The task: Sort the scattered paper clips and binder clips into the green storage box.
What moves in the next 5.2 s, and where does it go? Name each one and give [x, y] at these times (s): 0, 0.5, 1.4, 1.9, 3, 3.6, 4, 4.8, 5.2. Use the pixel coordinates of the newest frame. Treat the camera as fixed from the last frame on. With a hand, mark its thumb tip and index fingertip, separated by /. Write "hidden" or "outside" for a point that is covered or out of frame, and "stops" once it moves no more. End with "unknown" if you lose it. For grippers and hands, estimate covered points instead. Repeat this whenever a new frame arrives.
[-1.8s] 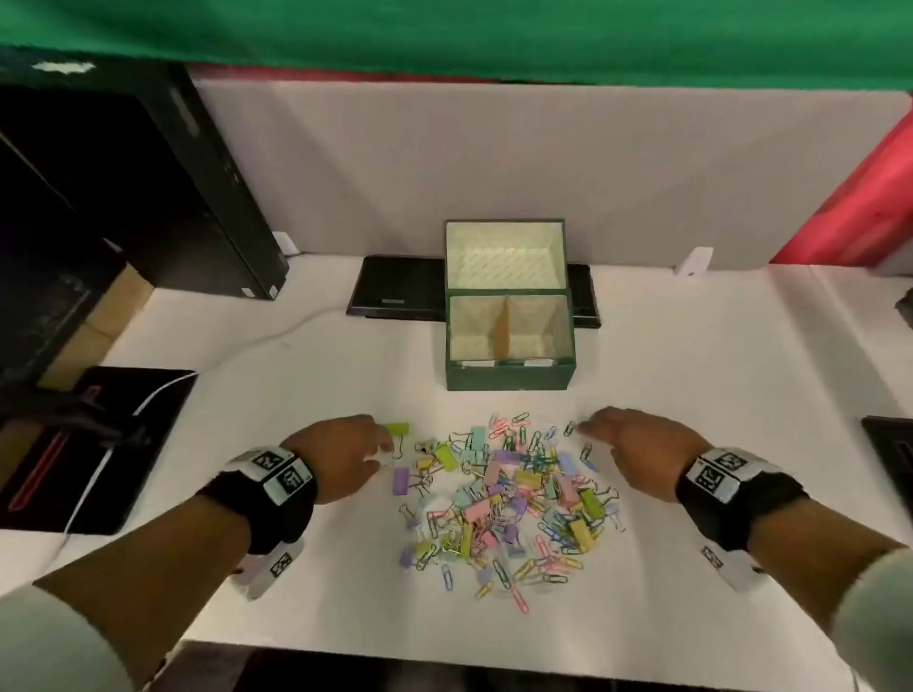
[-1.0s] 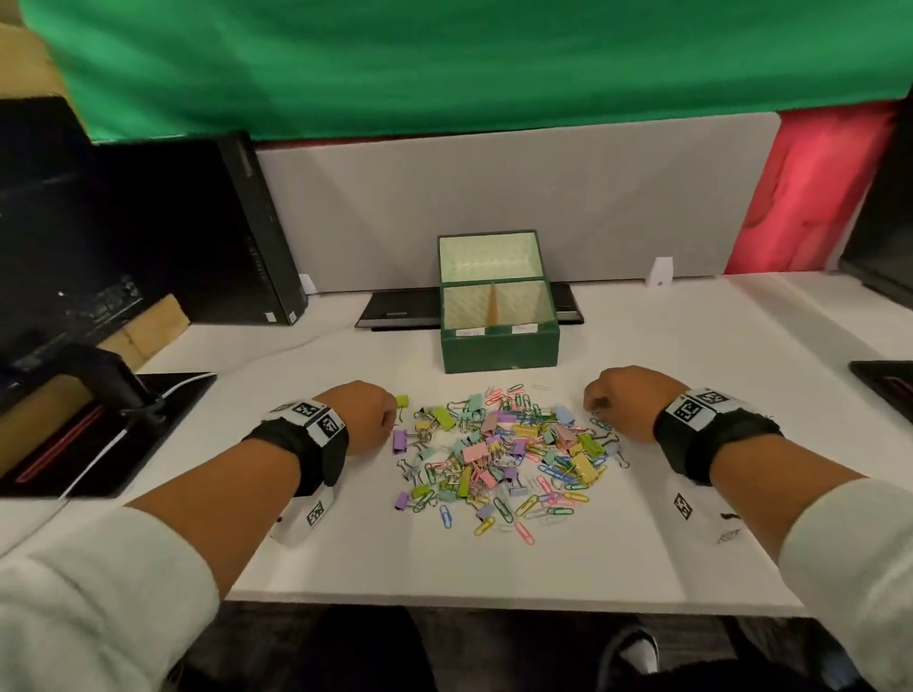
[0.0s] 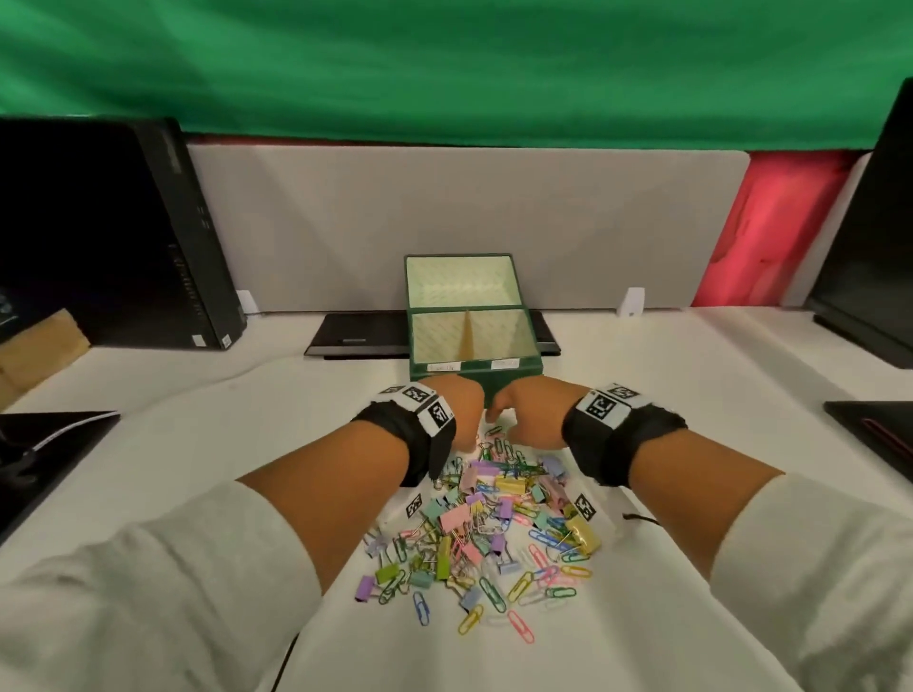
left hand: [472, 443]/[461, 435] [469, 404]/[464, 415] [490, 350]/[507, 352] [479, 427]/[497, 424] [510, 451]/[512, 440] [497, 370]/[510, 369] [483, 304]/[491, 313] [414, 465]/[437, 441] [413, 448]/[420, 444]
right hand: [510, 435]/[489, 420] [512, 423]/[517, 428] [585, 396]/[564, 400] [604, 466]/[581, 458] [581, 418]/[580, 428] [532, 443]/[530, 446] [532, 413]/[530, 413] [504, 343]/[474, 331] [471, 459]/[474, 450]

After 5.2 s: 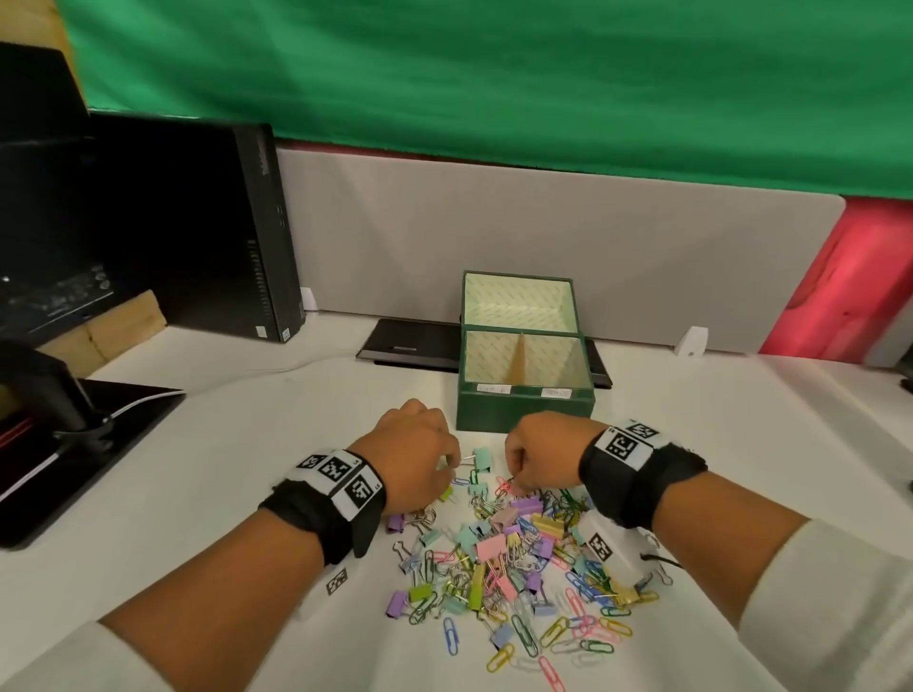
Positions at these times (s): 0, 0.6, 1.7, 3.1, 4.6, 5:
left hand: [455, 467]/[461, 463] [468, 477]/[471, 473] [459, 469]/[459, 475] [431, 500]/[424, 509] [430, 471]/[442, 462] [420, 477]/[414, 457]
right hand: [511, 486]/[516, 477] [509, 483]/[488, 478] [489, 460]/[504, 449] [515, 471]/[520, 474] [587, 483]/[569, 477] [558, 481]/[544, 472]

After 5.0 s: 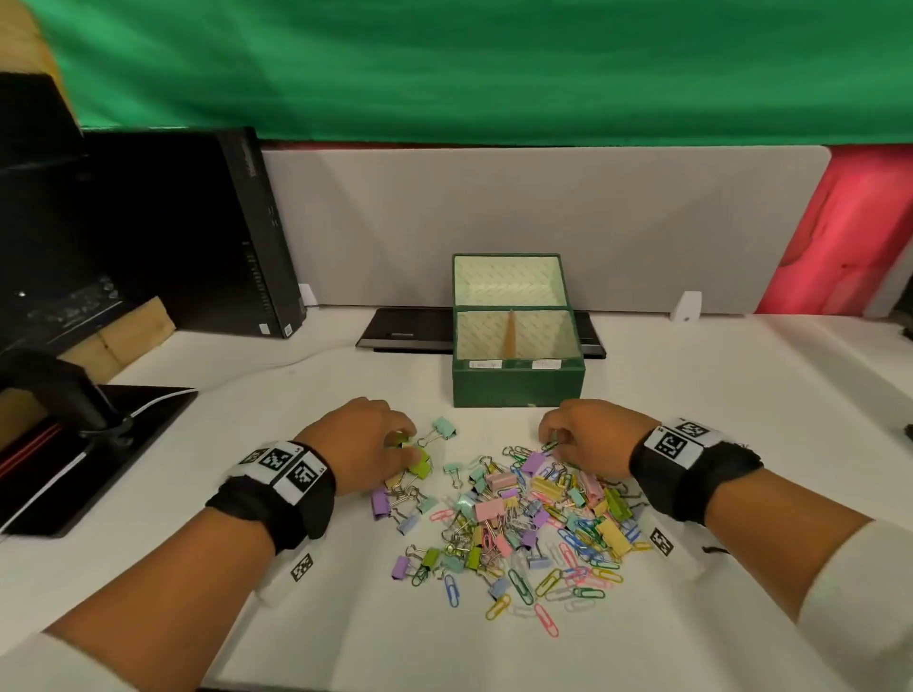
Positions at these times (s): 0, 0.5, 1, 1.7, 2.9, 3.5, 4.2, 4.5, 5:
left hand: [418, 452]/[413, 435] [402, 467]/[407, 460] [397, 430]/[417, 429] [470, 464]/[487, 449] [500, 470]/[509, 456] [498, 416]/[476, 438] [503, 474]/[512, 469] [505, 480]/[508, 473] [482, 421]/[482, 427]
right hand: [552, 448]/[539, 441] [582, 414]/[571, 414] [546, 452]/[549, 455] [519, 450]/[530, 449] [531, 463]/[529, 463] [537, 387]/[541, 394] [551, 339]/[547, 342] [564, 339]/[545, 333] [661, 443]/[617, 421]

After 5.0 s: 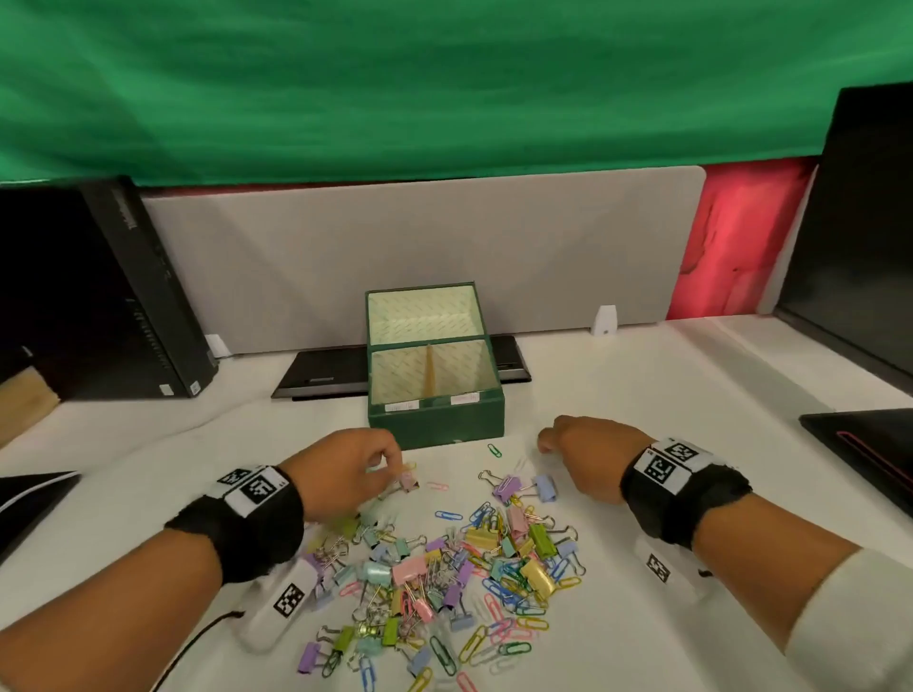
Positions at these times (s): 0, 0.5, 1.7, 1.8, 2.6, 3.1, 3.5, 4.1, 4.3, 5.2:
blue paper clip: [448, 515] [448, 515] [448, 515] [448, 515] [395, 487] [360, 469] hidden hidden hidden hidden
left hand: [398, 469]/[397, 477] [444, 371]/[449, 374] [432, 483]/[440, 488] [440, 484]/[443, 489] [445, 498]/[436, 505] [372, 452]/[380, 466] [402, 505]/[385, 501] [426, 391]/[414, 406] [453, 354]/[451, 367] [363, 589]/[387, 555]
right hand: [583, 466]/[541, 448] [564, 467]/[531, 452] [552, 461]/[531, 454] [541, 468]/[510, 451] [550, 457]/[541, 474] [547, 460]/[539, 468] [519, 428]/[518, 441] [489, 453]/[489, 455] [476, 381]/[477, 385] [551, 520]/[528, 510]

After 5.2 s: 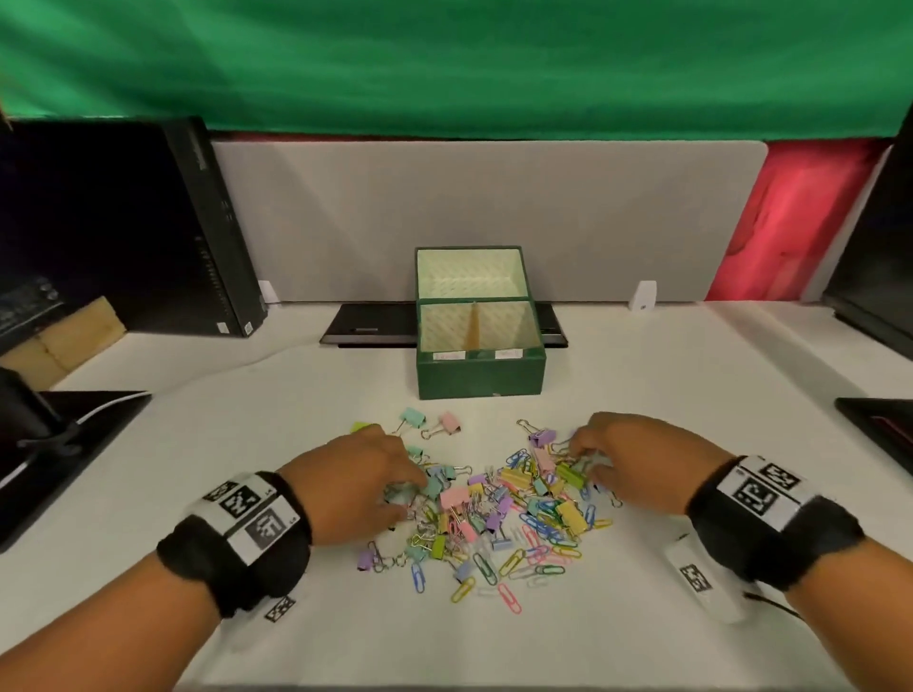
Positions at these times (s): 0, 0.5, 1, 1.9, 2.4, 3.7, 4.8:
small bunch of coloured paper clips: hidden hidden hidden [559, 504] hidden [527, 308] hidden
left hand: [415, 509]/[435, 484] [450, 552]/[468, 523] [470, 576]/[481, 546] [503, 543]/[511, 544] [455, 464]/[460, 472] [446, 426]/[445, 442] [510, 341]/[525, 342]
right hand: [588, 468]/[565, 459] [546, 592]/[537, 536] [538, 544]/[528, 555] [556, 507]/[551, 505] [545, 577]/[524, 511] [529, 311]/[524, 311] [604, 450]/[600, 455]

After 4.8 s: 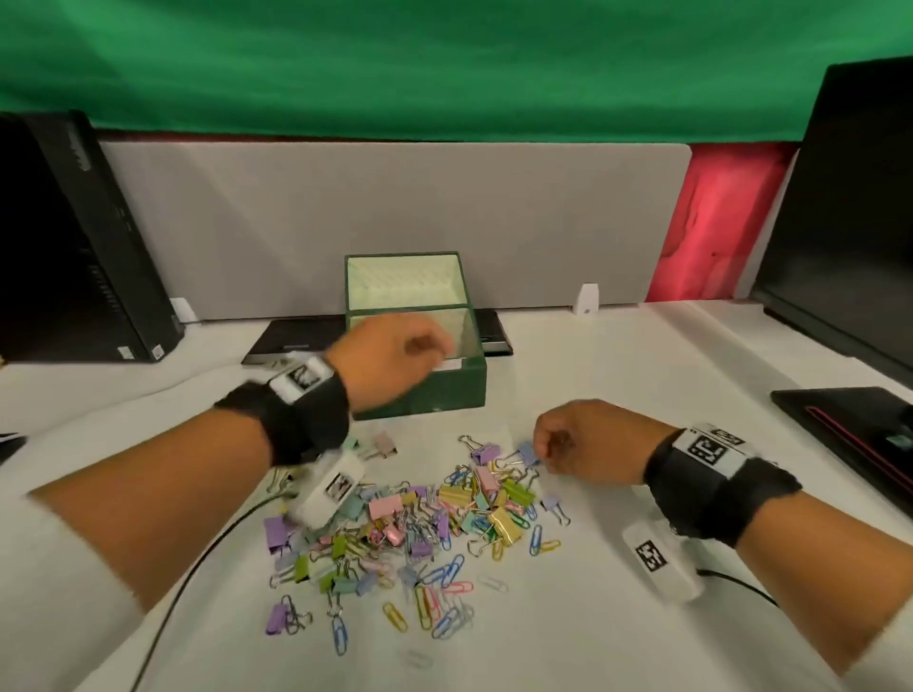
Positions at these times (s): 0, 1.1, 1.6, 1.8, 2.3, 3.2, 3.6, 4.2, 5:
yellow paper clip: [394, 616] hidden hidden hidden hidden [405, 643] [392, 631] [372, 613] [372, 613]
left hand: [442, 350]/[458, 350] [407, 608]/[440, 592] [407, 548]/[418, 548] [389, 568]/[420, 583] [408, 642]/[417, 631] [396, 653]/[403, 628] [405, 635]/[401, 636] [315, 471]/[351, 440] [429, 315]/[439, 312]
right hand: [549, 461]/[544, 468] [527, 502]/[512, 478] [510, 530]/[498, 491] [510, 533]/[499, 505] [514, 555]/[498, 533] [484, 535]/[490, 554] [449, 564]/[434, 556] [453, 467]/[460, 470] [488, 331]/[455, 316]

